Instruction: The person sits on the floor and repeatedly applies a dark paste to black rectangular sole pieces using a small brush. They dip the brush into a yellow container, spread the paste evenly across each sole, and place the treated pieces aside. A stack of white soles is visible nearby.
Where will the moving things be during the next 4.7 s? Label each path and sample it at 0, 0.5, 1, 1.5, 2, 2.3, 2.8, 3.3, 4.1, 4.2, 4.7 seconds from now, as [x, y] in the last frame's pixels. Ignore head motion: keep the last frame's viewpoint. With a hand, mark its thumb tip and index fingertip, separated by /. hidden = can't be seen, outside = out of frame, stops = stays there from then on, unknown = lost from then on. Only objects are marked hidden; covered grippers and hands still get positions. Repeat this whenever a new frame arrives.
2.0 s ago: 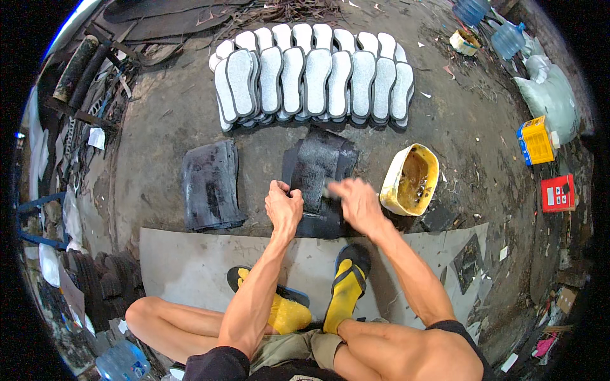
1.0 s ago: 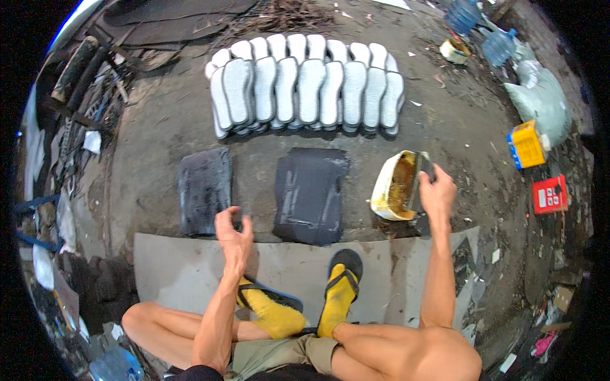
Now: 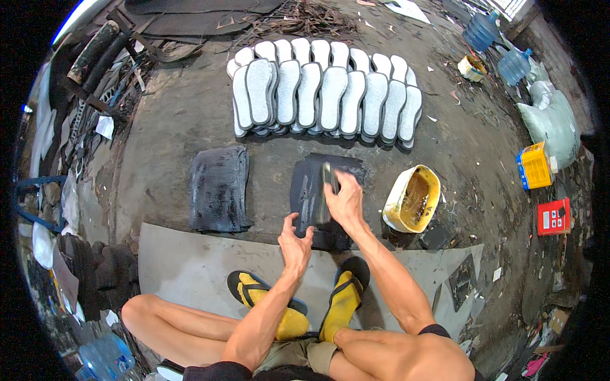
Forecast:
flat glue spreader: [329, 186] [296, 189] [335, 165] [330, 239] [309, 189] [311, 205] [421, 186] [340, 213] [355, 233] stops
black rectangular sole sheet: [329, 200] [329, 200] [328, 196] [331, 195] [330, 198] [330, 198] [330, 198] [330, 198] [332, 198] [333, 196] [242, 151]
left hand: [310, 228]/[296, 214] [312, 228]/[297, 215] [314, 218]/[300, 207] [308, 229]/[298, 218] [310, 225]/[301, 218] [295, 231]/[294, 226] [303, 234]/[292, 223] [285, 245]/[278, 230] [314, 232]/[300, 228] [321, 223]/[310, 219] [211, 178]/[212, 159]
right hand: [329, 180]/[337, 169] [312, 181]/[299, 179] [346, 169]/[338, 158] [346, 240]/[333, 235] [324, 189]/[309, 182] [328, 211]/[315, 202] [421, 197]/[427, 178] [351, 225]/[344, 206] [363, 242]/[357, 229] [363, 243]/[357, 230] [367, 240]/[361, 226]

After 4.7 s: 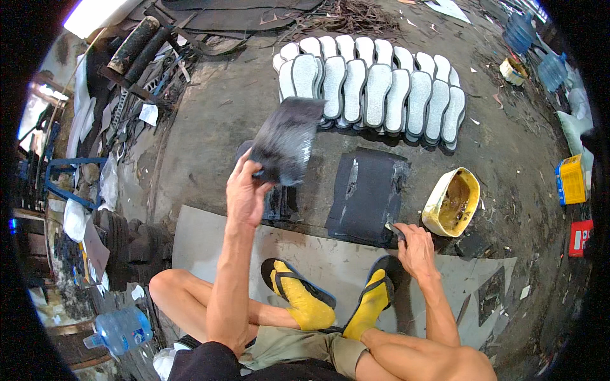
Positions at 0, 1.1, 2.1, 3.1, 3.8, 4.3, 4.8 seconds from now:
flat glue spreader: [396, 231] [472, 200] [388, 191] [352, 179] [387, 183] [376, 183] [353, 180]
black rectangular sole sheet: [287, 141] [263, 177] stops
left hand: [255, 165]/[257, 147] [353, 218]/[337, 202] [353, 217]/[346, 198] [355, 233]/[348, 224] [353, 231]/[347, 223] [359, 226]/[349, 216] [348, 221]/[343, 214]
right hand: [404, 240]/[399, 226] [484, 192]/[482, 188] [393, 188]/[400, 177] [369, 177]/[352, 173] [401, 192]/[390, 180] [390, 185]/[380, 177] [363, 188]/[354, 179]

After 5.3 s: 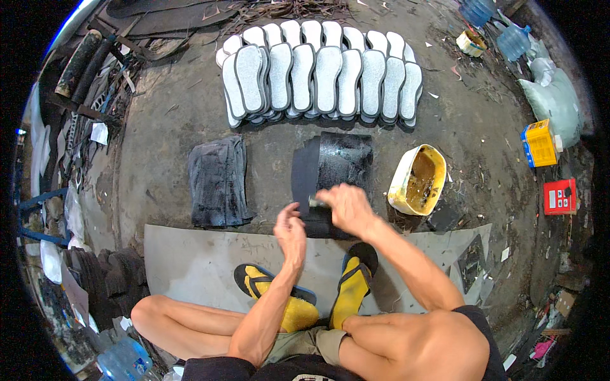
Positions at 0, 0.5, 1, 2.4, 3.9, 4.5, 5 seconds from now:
flat glue spreader: [318, 201] [428, 171] [410, 204] [394, 245] [296, 193] [334, 157] [338, 192]
black rectangular sole sheet: [344, 178] [344, 178] [352, 160] [217, 182] stops
left hand: [295, 218]/[297, 204] [333, 203]/[308, 182] [335, 193]/[329, 182] [320, 208]/[295, 188] [321, 223]/[316, 223] [317, 226]/[305, 226] [319, 218]/[310, 218]
right hand: [334, 205]/[323, 198] [430, 194]/[431, 172] [418, 217]/[417, 200] [400, 235]/[394, 223] [317, 180]/[301, 178] [347, 169]/[334, 161] [357, 190]/[344, 182]

